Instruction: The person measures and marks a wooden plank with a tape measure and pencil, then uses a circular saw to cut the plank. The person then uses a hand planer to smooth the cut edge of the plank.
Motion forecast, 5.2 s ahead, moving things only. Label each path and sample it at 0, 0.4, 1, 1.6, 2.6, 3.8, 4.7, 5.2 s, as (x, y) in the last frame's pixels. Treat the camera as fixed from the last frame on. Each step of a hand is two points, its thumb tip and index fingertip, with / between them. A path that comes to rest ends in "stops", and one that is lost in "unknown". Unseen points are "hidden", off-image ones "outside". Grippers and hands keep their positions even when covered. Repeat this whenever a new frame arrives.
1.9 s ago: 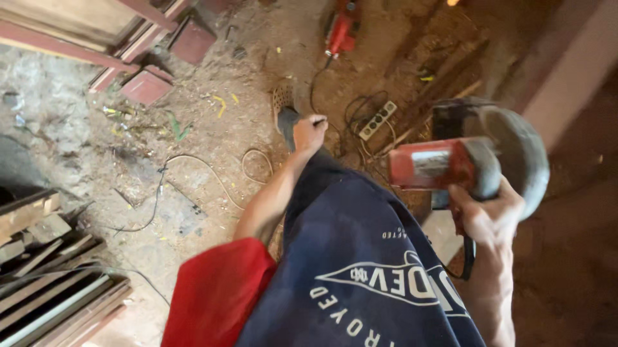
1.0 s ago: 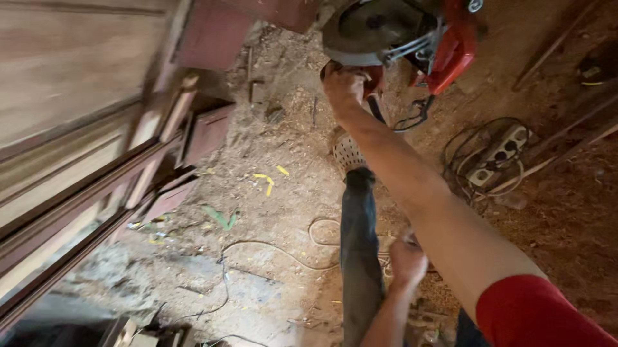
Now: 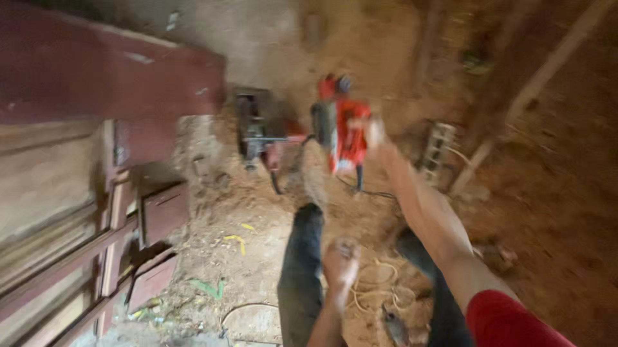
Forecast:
red electric hand planer: (342, 127) outside outside outside outside outside hidden hidden
small dark pencil: (345, 251) (360, 326) hidden hidden hidden hidden hidden hidden
left hand: (357, 250)/(352, 250) (373, 315)/(366, 308) outside/(602, 262) outside unknown
right hand: (346, 131)/(348, 136) outside outside outside outside outside unknown

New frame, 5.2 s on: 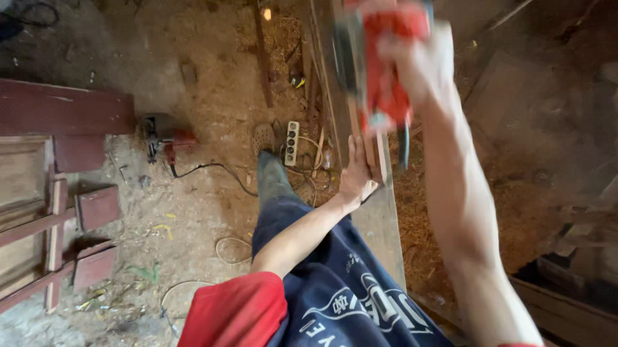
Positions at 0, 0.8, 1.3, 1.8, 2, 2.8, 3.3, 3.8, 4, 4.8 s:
red electric hand planer: (384, 60) (445, 216) (415, 211) (415, 203) (427, 206) (427, 180) (457, 119) (423, 199) (425, 194) (428, 189)
tan wooden plank with maroon border: (365, 120) (339, 24) outside outside outside (370, 53) (338, 64) (312, 37) (332, 48) (317, 19)
left hand: (376, 169)/(357, 134) (366, 141)/(340, 102) (426, 14)/outside (420, 16)/outside (403, 109)/(371, 66) (392, 153)/(387, 127) (327, 158)/(340, 131) (224, 115)/(252, 111) (245, 135)/(260, 117) (310, 31)/(287, 33)
right hand: (387, 49)/(381, 39) (452, 246)/(452, 233) (416, 217)/(414, 209) (414, 208)/(415, 205) (428, 203)/(423, 191) (431, 211)/(435, 202) (465, 151)/(469, 138) (424, 210)/(425, 198) (428, 210)/(432, 204) (429, 213)/(435, 208)

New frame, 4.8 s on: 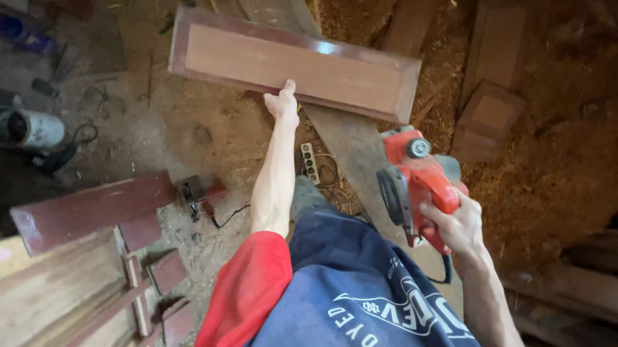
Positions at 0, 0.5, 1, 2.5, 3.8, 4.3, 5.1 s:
red electric hand planer: (419, 187) (396, 188) (359, 184) (359, 188) (390, 192) (352, 120) (332, 109)
tan wooden plank with maroon border: (295, 66) (288, 79) (268, 62) (206, 2) (336, 99) (328, 75) (307, 71)
left hand: (290, 77)/(274, 82) (285, 47)/(268, 44) (304, 171)/(277, 145) (236, 40)/(186, 5) (368, 143)/(336, 117) (376, 164)/(353, 133) (362, 169)/(340, 140)
right hand: (426, 210)/(431, 203) (394, 201)/(400, 193) (358, 197)/(358, 183) (356, 200)/(357, 186) (396, 230)/(401, 222) (354, 139)/(356, 131) (334, 119)/(338, 108)

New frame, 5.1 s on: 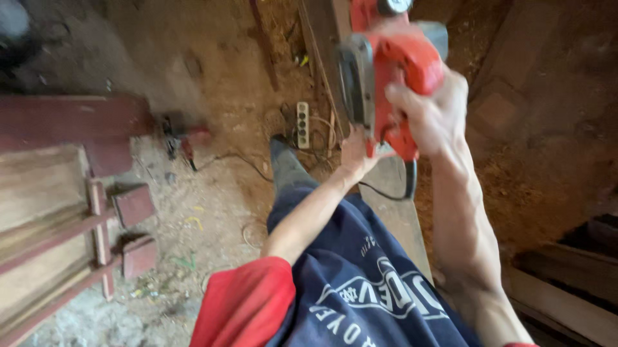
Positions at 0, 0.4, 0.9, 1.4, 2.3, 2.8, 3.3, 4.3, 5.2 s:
red electric hand planer: (391, 75) (432, 184) (401, 204) (410, 192) (396, 126) (382, 19) (427, 204) (417, 145) outside
tan wooden plank with maroon border: (342, 21) (344, 19) outside outside (357, 20) outside outside (358, 23) (369, 93)
left hand: (378, 146)/(361, 111) (364, 111)/(333, 68) (361, 8)/outside (373, 92)/(338, 29) (389, 129)/(381, 98) (373, 109)/(359, 84) (374, 11)/outside (377, 93)/(351, 57) (373, 107)/(354, 77)
right hand: (392, 87)/(397, 74) (432, 204)/(437, 193) (400, 209)/(402, 202) (414, 195)/(414, 193) (395, 148)/(399, 144) (382, 15)/outside (432, 204)/(434, 197) (428, 188)/(431, 182) outside

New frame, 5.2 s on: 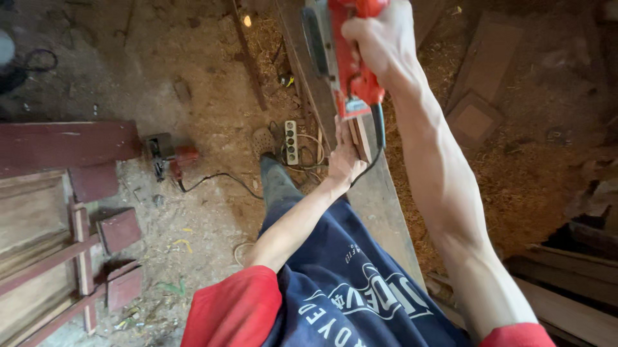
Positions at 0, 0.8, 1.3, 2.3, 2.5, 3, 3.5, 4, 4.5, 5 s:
red electric hand planer: (348, 43) (311, 1) outside (446, 203) (434, 212) (429, 196) (463, 234) (505, 225) stops
tan wooden plank with maroon border: (357, 130) outside (329, 102) (307, 71) (313, 68) (345, 88) (418, 94) (522, 108) (513, 48) hidden
small dark pencil: hidden hidden hidden hidden hidden hidden hidden hidden (371, 181) (295, 198)
left hand: (362, 144)/(342, 116) (361, 139)/(323, 102) (345, 138)/(313, 99) (315, 139)/(300, 139) (305, 124)/(294, 129) (328, 161)/(317, 159) (394, 154)/(384, 146) (498, 133)/(466, 113) (383, 176)/(375, 168) (305, 195)/(298, 191)
right hand: (347, 29)/(352, 32) (312, 6)/(312, 5) outside (437, 208)/(443, 201) (424, 221)/(430, 214) (418, 205)/(420, 192) (444, 228)/(443, 188) (497, 178)/(502, 172) (496, 107)/(495, 103) (472, 142)/(477, 144)

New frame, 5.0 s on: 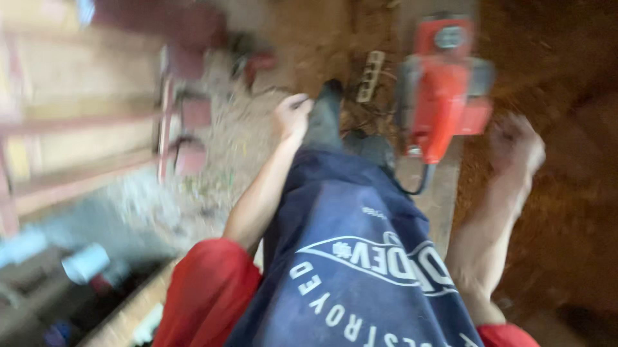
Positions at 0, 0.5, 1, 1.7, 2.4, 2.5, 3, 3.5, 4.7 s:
black and yellow tape measure: (340, 18) (340, 18) (340, 18) (340, 18) outside outside (353, 51) (309, 135) (114, 179)
small dark pencil: (299, 102) (304, 135) (299, 148) (381, 10) (377, 56) (370, 62) (341, 90) (306, 123) (72, 190)
left hand: (309, 103)/(305, 98) (308, 135)/(307, 130) (308, 149)/(306, 145) (392, 3)/(388, 8) (380, 49)/(378, 52) (379, 44)/(378, 49) (362, 71)/(363, 77) (312, 128)/(315, 127) (70, 182)/(71, 179)
right hand: (516, 115)/(521, 118) (499, 170)/(498, 162) (378, 146)/(384, 135) (432, 15)/(438, 12) outside outside (371, 83)/(367, 69) (321, 131)/(311, 124) (70, 173)/(60, 165)

